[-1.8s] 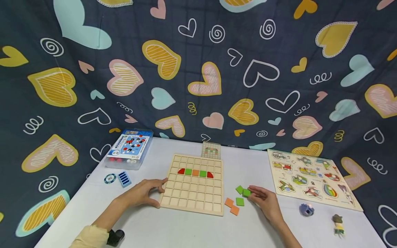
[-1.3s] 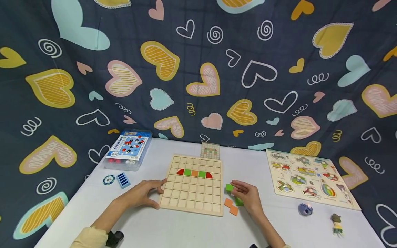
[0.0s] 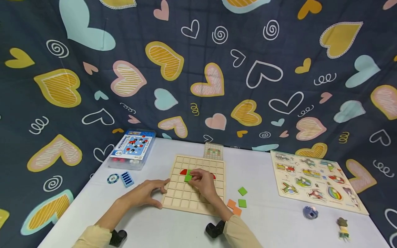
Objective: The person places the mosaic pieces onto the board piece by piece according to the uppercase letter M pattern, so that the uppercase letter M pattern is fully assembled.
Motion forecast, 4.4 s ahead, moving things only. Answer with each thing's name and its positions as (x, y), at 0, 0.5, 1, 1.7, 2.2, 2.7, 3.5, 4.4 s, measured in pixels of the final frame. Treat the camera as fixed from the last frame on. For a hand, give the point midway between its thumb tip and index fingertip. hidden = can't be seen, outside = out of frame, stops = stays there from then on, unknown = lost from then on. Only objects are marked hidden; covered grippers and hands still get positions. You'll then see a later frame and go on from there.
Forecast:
orange square mosaic tile: (237, 211) (237, 211) (237, 211) (237, 211) (237, 211) (237, 211) (237, 208) (206, 192)
right hand: (187, 177) (183, 177) (183, 177) (195, 176) (232, 182) (241, 209) (239, 211) (206, 193)

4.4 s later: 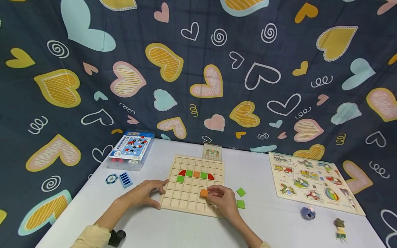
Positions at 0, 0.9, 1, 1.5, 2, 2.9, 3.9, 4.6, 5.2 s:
orange square mosaic tile: (204, 193) (182, 186) (181, 186) stops
green square mosaic tile: (241, 192) (241, 192) (241, 192) (241, 192) (241, 192) (241, 192) (234, 185) (209, 181) (199, 181)
right hand: (205, 194) (183, 186) (182, 186) (180, 185) (191, 185) (241, 189) (236, 185) (210, 182) (199, 181)

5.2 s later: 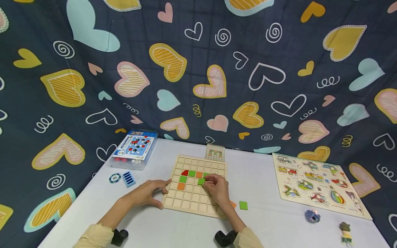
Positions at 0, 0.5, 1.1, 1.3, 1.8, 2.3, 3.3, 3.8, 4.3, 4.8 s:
green square mosaic tile: (243, 205) (243, 205) (243, 205) (243, 205) (243, 205) (243, 202) (242, 200) (242, 196) (230, 189) (221, 186)
right hand: (202, 182) (199, 180) (233, 191) (243, 197) (244, 204) (243, 203) (242, 200) (243, 196) (231, 190) (222, 187)

